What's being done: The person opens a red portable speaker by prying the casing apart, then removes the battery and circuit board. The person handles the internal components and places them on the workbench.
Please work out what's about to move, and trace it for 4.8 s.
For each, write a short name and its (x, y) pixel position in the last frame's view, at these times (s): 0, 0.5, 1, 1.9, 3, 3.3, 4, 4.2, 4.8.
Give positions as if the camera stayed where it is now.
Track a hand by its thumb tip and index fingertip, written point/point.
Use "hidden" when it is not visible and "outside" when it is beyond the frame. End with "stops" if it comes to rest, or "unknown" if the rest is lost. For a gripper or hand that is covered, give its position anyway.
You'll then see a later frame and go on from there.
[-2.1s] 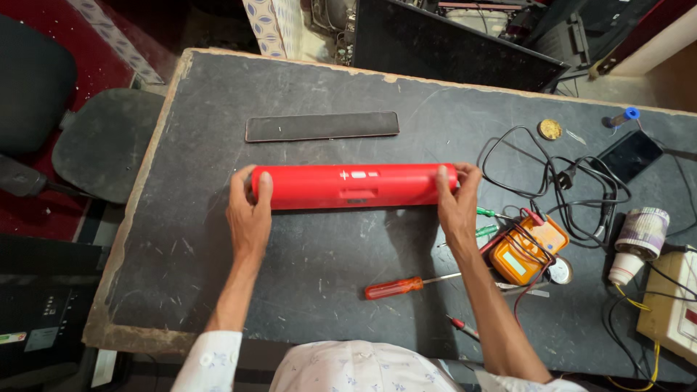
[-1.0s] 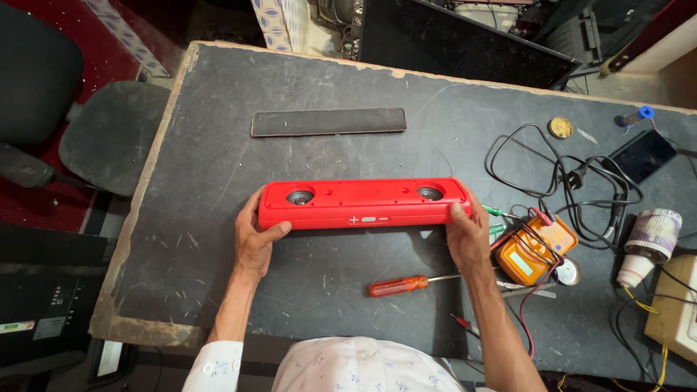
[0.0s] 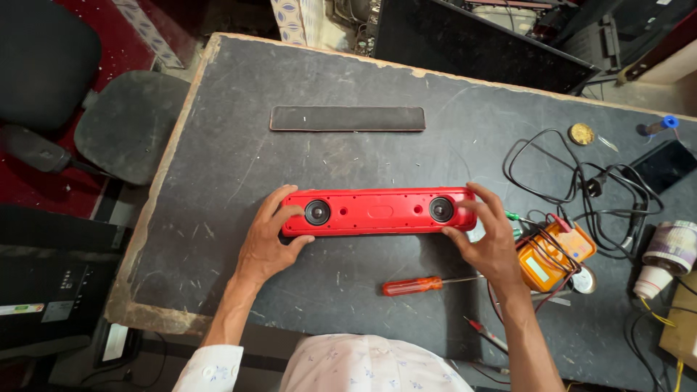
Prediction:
red portable speaker: (378, 211) (380, 213) (375, 213) (379, 217) (381, 212) (380, 210) (379, 199) (383, 198) (394, 213)
translucent green tester screwdriver: (516, 232) (516, 232) (516, 232) (516, 232) (516, 232) (484, 239) (464, 227) (456, 224) (466, 222)
left hand: (311, 239)/(301, 212) (319, 243)/(311, 196) (319, 241)/(325, 192) (320, 241)/(328, 198) (325, 239)/(321, 192) (318, 239)/(295, 183) (313, 225)/(294, 192) (319, 223)/(296, 191) (351, 252)/(315, 184)
right hand: (443, 231)/(459, 203) (420, 240)/(428, 188) (401, 239)/(399, 190) (405, 241)/(399, 195) (403, 240)/(402, 213) (488, 245)/(478, 230) (460, 234)/(463, 221) (452, 233)/(457, 218) (464, 230)/(466, 215)

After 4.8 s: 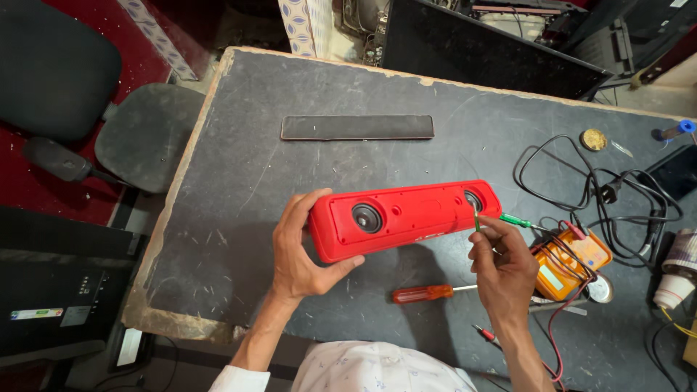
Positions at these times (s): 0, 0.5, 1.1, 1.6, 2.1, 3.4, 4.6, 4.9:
red portable speaker: (405, 218) (402, 224) (400, 226) (395, 226) (395, 228) (395, 241) (418, 222) (401, 228)
translucent green tester screwdriver: (478, 228) (464, 240) (510, 218) hidden hidden (531, 210) stops
left hand: (363, 256)/(327, 189) (345, 260)/(320, 199) (327, 253)/(314, 211) (311, 242)/(309, 221) (335, 244)/(291, 221) (316, 241)/(301, 215) (437, 236)/(433, 191) (434, 255)/(425, 197)
right hand: (476, 236)/(479, 220) (464, 242)/(460, 229) (504, 221)/(505, 210) (497, 206)/(494, 216) (490, 228)/(492, 220) (485, 246)/(492, 234) (485, 225)/(506, 199) (428, 264)/(461, 196)

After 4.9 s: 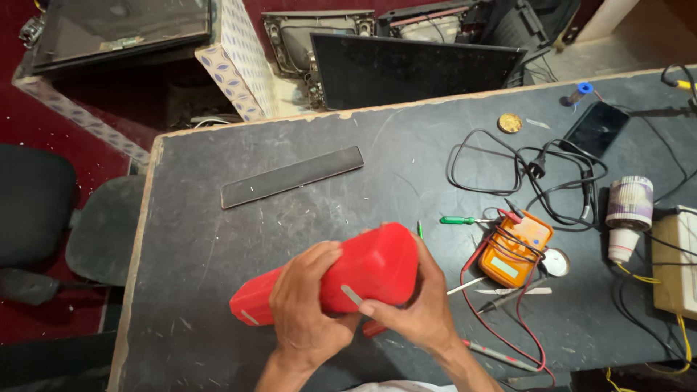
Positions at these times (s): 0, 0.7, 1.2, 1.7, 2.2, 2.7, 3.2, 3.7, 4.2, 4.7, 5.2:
red portable speaker: (330, 278) (328, 295) (328, 295) (330, 286) (350, 257) (350, 260) (350, 262) (348, 262) (348, 264) (348, 263) (340, 263)
left hand: (371, 294)/(338, 245) (338, 352)/(367, 255) (344, 347)/(368, 262) (352, 328)/(377, 245) (337, 278)/(331, 200) (360, 364)/(378, 357) (363, 368)/(367, 361) (328, 320)/(334, 317) (292, 237)/(296, 232) (290, 289)/(280, 254) (291, 306)/(275, 260)
right hand: (361, 307)/(385, 228) (343, 363)/(368, 231) (353, 345)/(364, 233) (354, 330)/(371, 224) (417, 258)/(412, 195) (427, 262)/(420, 206) (429, 265)/(423, 211) (427, 266)/(423, 214) (430, 257)/(429, 222) (425, 241)/(414, 239) (411, 244)/(426, 232)

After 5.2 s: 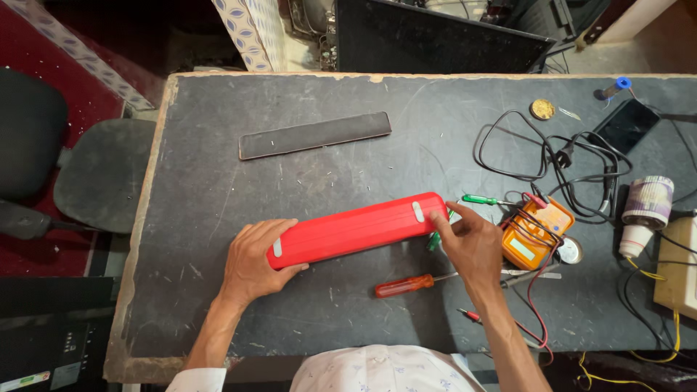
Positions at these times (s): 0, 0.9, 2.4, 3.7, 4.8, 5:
left hand: (305, 268)/(294, 220) (307, 266)/(293, 221) (312, 261)/(301, 209) (418, 255)/(411, 203) (308, 269)/(276, 230) (295, 267)/(270, 233)
right hand: (430, 218)/(445, 208) (424, 214)/(421, 212) (422, 211)/(420, 203) (434, 239)/(433, 234) (335, 275)/(329, 226) (333, 271)/(322, 222)

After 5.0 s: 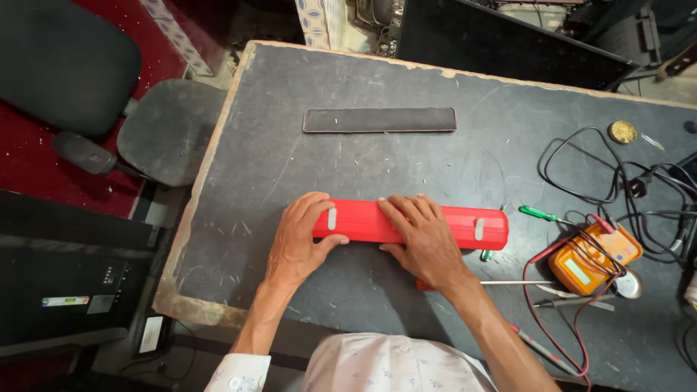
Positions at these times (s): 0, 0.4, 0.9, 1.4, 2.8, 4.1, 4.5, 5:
left hand: (345, 239)/(328, 202) (343, 236)/(329, 202) (342, 234)/(328, 200) (338, 215)/(327, 200) (328, 208)/(330, 206) (332, 203)/(332, 206) (328, 208)/(328, 206) (326, 220)/(326, 216)

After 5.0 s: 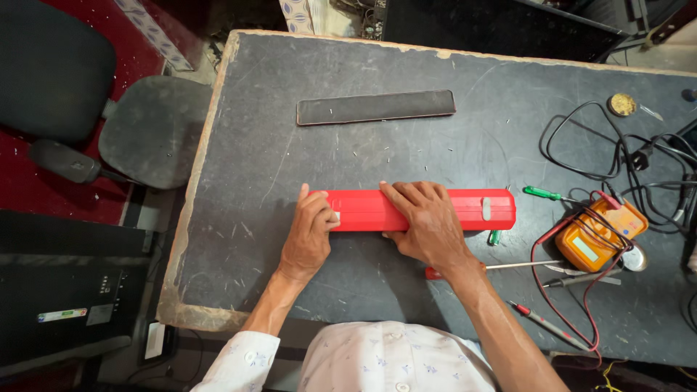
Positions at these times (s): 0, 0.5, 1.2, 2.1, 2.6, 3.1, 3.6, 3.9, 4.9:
red portable speaker: (414, 210) (408, 220) (391, 193) (385, 174) (401, 156) (404, 157) (398, 167) (395, 166) (377, 170)
left hand: (333, 218)/(333, 214) (341, 221)/(322, 220) (353, 205)/(342, 142) (387, 210)/(374, 119) (401, 178)/(406, 119) (398, 171)/(403, 108) (383, 170)/(383, 100) (380, 171)/(379, 97) (368, 208)/(356, 121)
right hand: (387, 235)/(383, 183) (387, 236)/(378, 193) (381, 227)/(367, 148) (378, 215)/(375, 134) (402, 195)/(398, 136) (406, 196)/(396, 131) (408, 198)/(388, 144) (405, 196)/(383, 141) (394, 216)/(381, 145)

